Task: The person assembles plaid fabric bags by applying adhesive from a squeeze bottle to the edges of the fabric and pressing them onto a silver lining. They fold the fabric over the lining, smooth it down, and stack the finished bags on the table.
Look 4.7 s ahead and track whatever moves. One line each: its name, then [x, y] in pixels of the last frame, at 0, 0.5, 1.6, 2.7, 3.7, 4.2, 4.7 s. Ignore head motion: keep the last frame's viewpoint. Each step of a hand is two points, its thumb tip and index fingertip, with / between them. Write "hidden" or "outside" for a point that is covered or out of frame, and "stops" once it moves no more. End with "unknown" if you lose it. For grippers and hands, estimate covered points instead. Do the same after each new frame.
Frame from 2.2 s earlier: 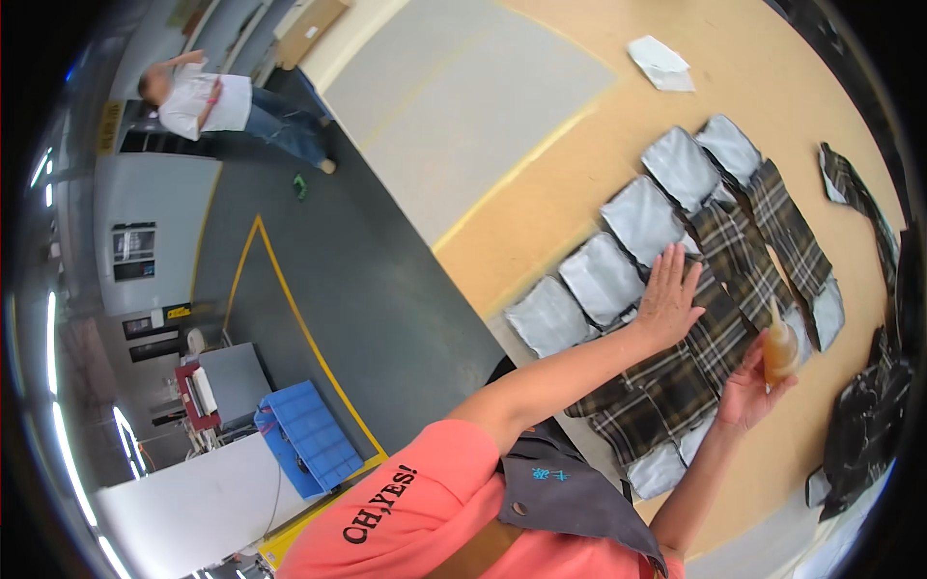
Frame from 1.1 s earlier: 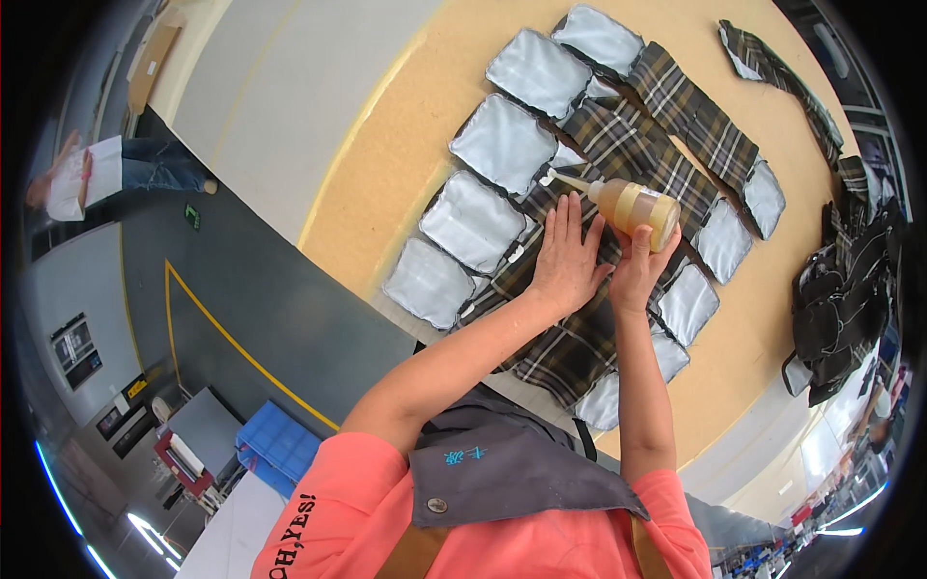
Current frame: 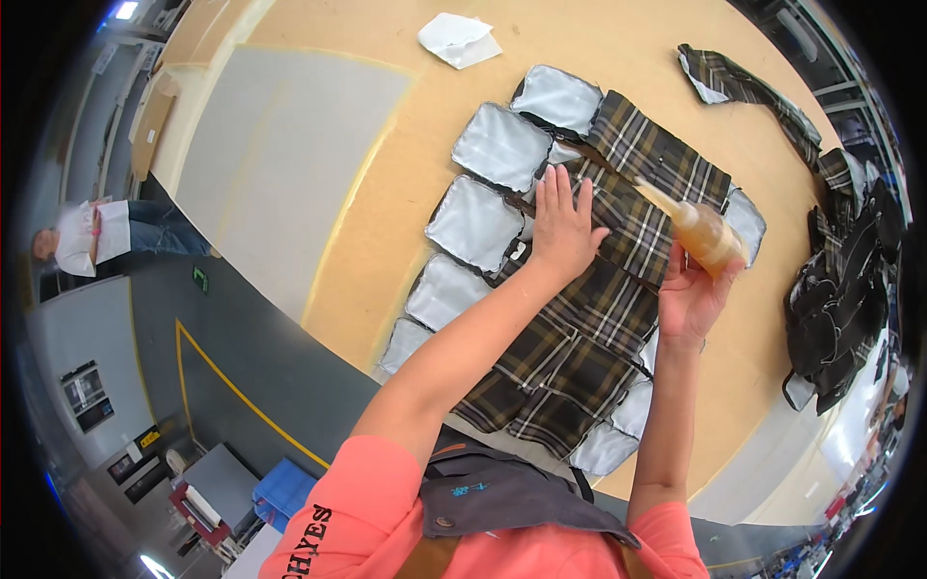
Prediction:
glue squeeze bottle: [707, 236] [632, 181] [626, 191] [731, 144] [678, 143] [712, 160] [773, 420]
left hand: [602, 227]/[582, 176] [611, 254]/[594, 202] [612, 256]/[592, 209] [651, 183]/[632, 132] [657, 205]/[638, 153] [660, 208]/[644, 155] [197, 290]/[191, 258]
right hand: [742, 263]/[718, 227] [641, 194]/[662, 176] [639, 201]/[652, 183] [770, 174]/[742, 147] [693, 153]/[700, 146] [740, 181]/[718, 160] [788, 430]/[781, 408]

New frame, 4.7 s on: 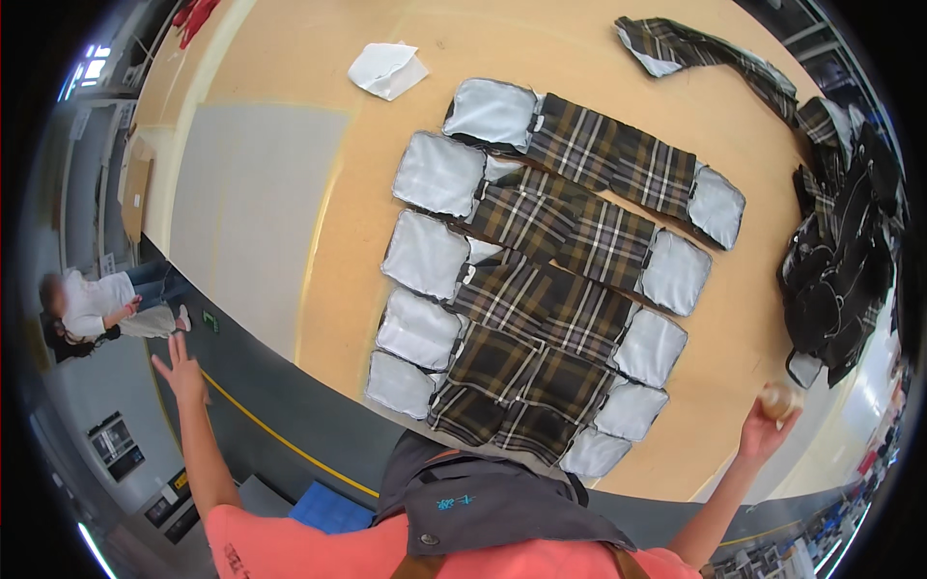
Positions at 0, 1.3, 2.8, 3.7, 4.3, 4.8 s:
glue squeeze bottle: [778, 401] [711, 467] stops
left hand: [199, 350]/[189, 323] [548, 219]/[549, 203] [536, 116]/[538, 102] [512, 291]/[518, 277] [406, 228]/[391, 218] [514, 363]/[520, 348]
right hand: [795, 411]/[786, 387] [584, 241]/[592, 227] [691, 189]/[693, 184] [578, 323]/[584, 316] [680, 347]/[686, 337] [544, 373]/[549, 367]

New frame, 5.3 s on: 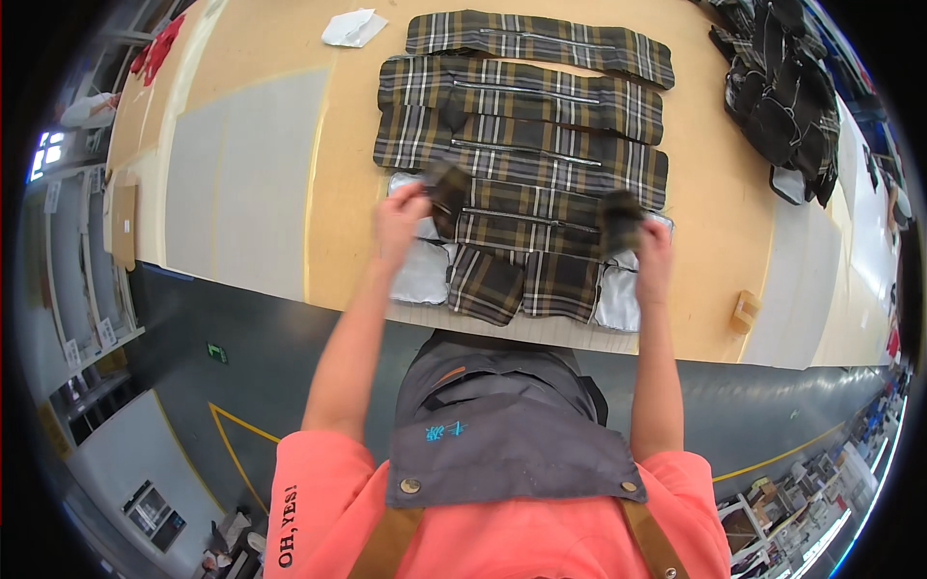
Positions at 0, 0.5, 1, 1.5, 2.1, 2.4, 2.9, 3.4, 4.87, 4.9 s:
plaid zippered bag panel: [542, 41] [542, 41] [542, 41] [542, 41] [542, 41] [542, 41] [542, 41] [542, 41] [539, 93] [541, 109]
left hand: [424, 200]/[430, 185] [428, 222]/[409, 203] [506, 301]/[510, 287] [393, 258]/[393, 263] [450, 230]/[433, 194] [474, 205]/[445, 162] [478, 113]/[449, 78] [491, 51]/[458, 24] [379, 85]/[376, 88] [377, 97]/[374, 100]
right hand: [640, 231]/[639, 224] [647, 253]/[660, 245] [550, 293]/[558, 291] [656, 297]/[656, 296] [595, 241]/[617, 214] [590, 218]/[622, 187] [582, 128]/[608, 98] [602, 63]/[617, 39] [689, 128]/[683, 125] [689, 140]/[682, 137]

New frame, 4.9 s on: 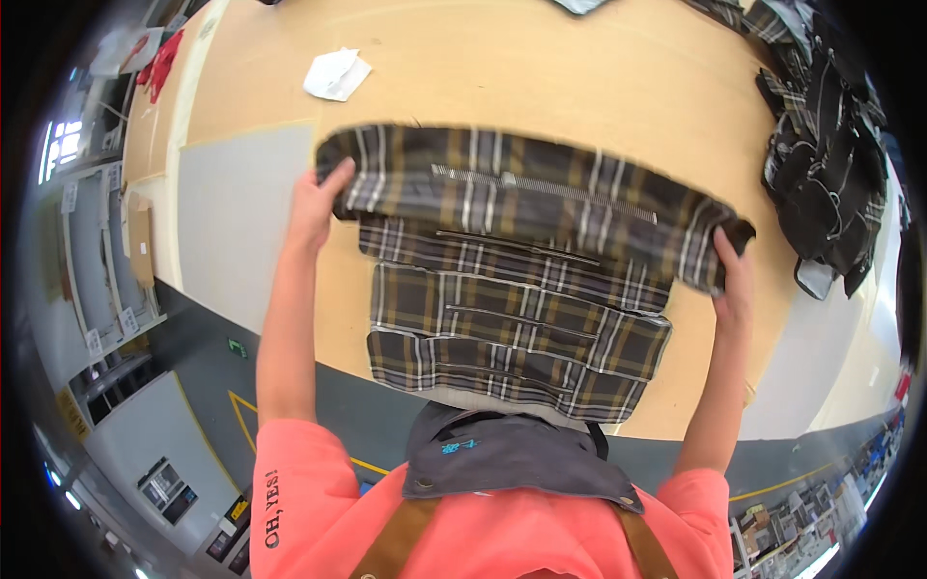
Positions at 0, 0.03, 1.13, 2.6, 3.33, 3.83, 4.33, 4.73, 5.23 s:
plaid zippered bag panel: [536, 188] [536, 209] [520, 298] hidden hidden hidden hidden hidden hidden
stack of zippered bag panels: hidden hidden hidden [372, 490] [224, 546] outside outside [236, 452] [220, 282]
left hand: [361, 160]/[362, 156] [360, 175]/[361, 170] [402, 273]/[395, 256] [477, 477]/[442, 493] [243, 537]/[152, 468] [362, 407]/[260, 408] [408, 441]/[333, 423] [337, 419]/[329, 406] [241, 342]/[249, 334]
right hand: [714, 225]/[710, 214] [711, 240]/[706, 228] [667, 322]/[668, 306] [470, 533]/[520, 492] unknown

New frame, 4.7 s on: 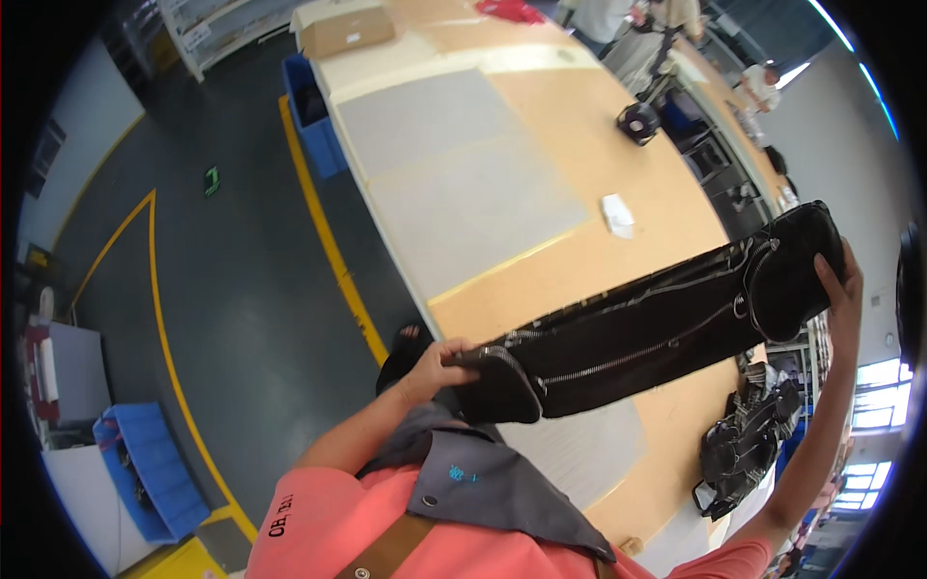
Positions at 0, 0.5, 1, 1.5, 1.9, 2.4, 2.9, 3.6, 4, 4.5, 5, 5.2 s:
stack of zippered bag panels: [645, 333] [473, 191] [439, 146] [444, 160] [452, 143] stops
loose bunch of plaid and black panels: hidden hidden hidden hidden hidden [755, 429] [755, 429] [758, 420] [739, 379] [659, 337] stops
plaid zippered bag panel: hidden hidden hidden hidden hidden hidden hidden hidden hidden [754, 407] [717, 400] [723, 397]
left hand: [474, 376]/[478, 361] [372, 219]/[375, 223] [355, 161]/[355, 168] [371, 182]/[354, 176] [354, 163]/[330, 157] [550, 299]/[546, 266] [596, 382]/[605, 354] [575, 388]/[588, 366] [578, 388]/[592, 366] [585, 393]/[590, 372] [586, 398]/[589, 378] [596, 399]/[597, 379]
right hand: [813, 256]/[814, 233] [575, 162]/[579, 161] [524, 131]/[529, 132] [531, 142]/[541, 144] [555, 219]/[565, 214] [666, 399]/[676, 396] [733, 459]/[748, 471] [753, 427]/[764, 437] [734, 404]/[746, 397] [707, 401]/[715, 397] [702, 395]/[710, 407] [722, 400]/[724, 404]

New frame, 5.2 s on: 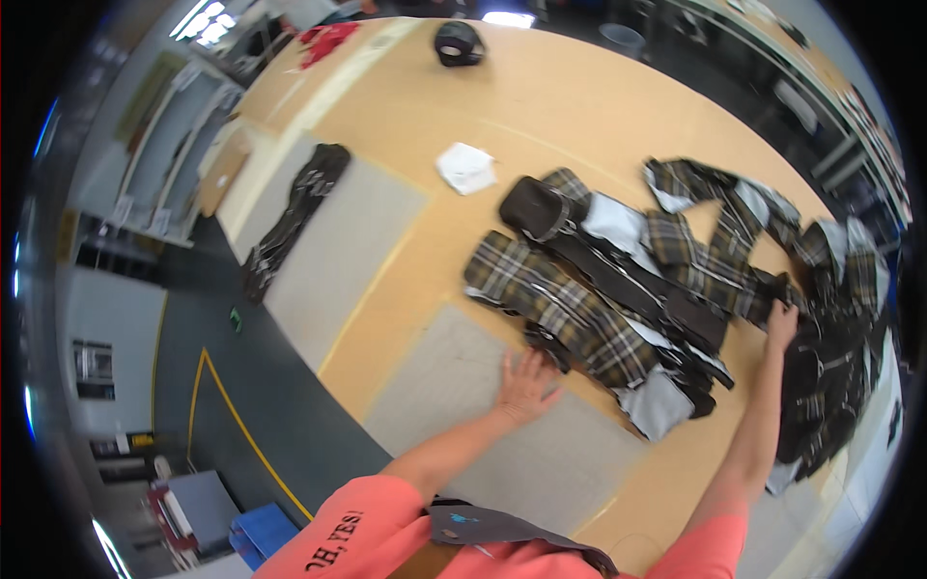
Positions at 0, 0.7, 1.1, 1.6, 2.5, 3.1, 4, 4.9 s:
plaid zippered bag panel: [775, 294] [475, 67] [486, 469] [482, 456] [461, 469] stops
plaid zippered bag panel: [577, 318] [577, 318] [577, 318] [577, 318] [577, 318] [577, 318] [573, 327] [501, 408]
left hand: [557, 389]/[552, 363] [526, 380]/[530, 355] [411, 351]/[417, 346] [389, 393]/[391, 388] [407, 444]/[409, 433] [480, 407]/[483, 385] [473, 248]/[466, 249] [413, 349]/[409, 333]

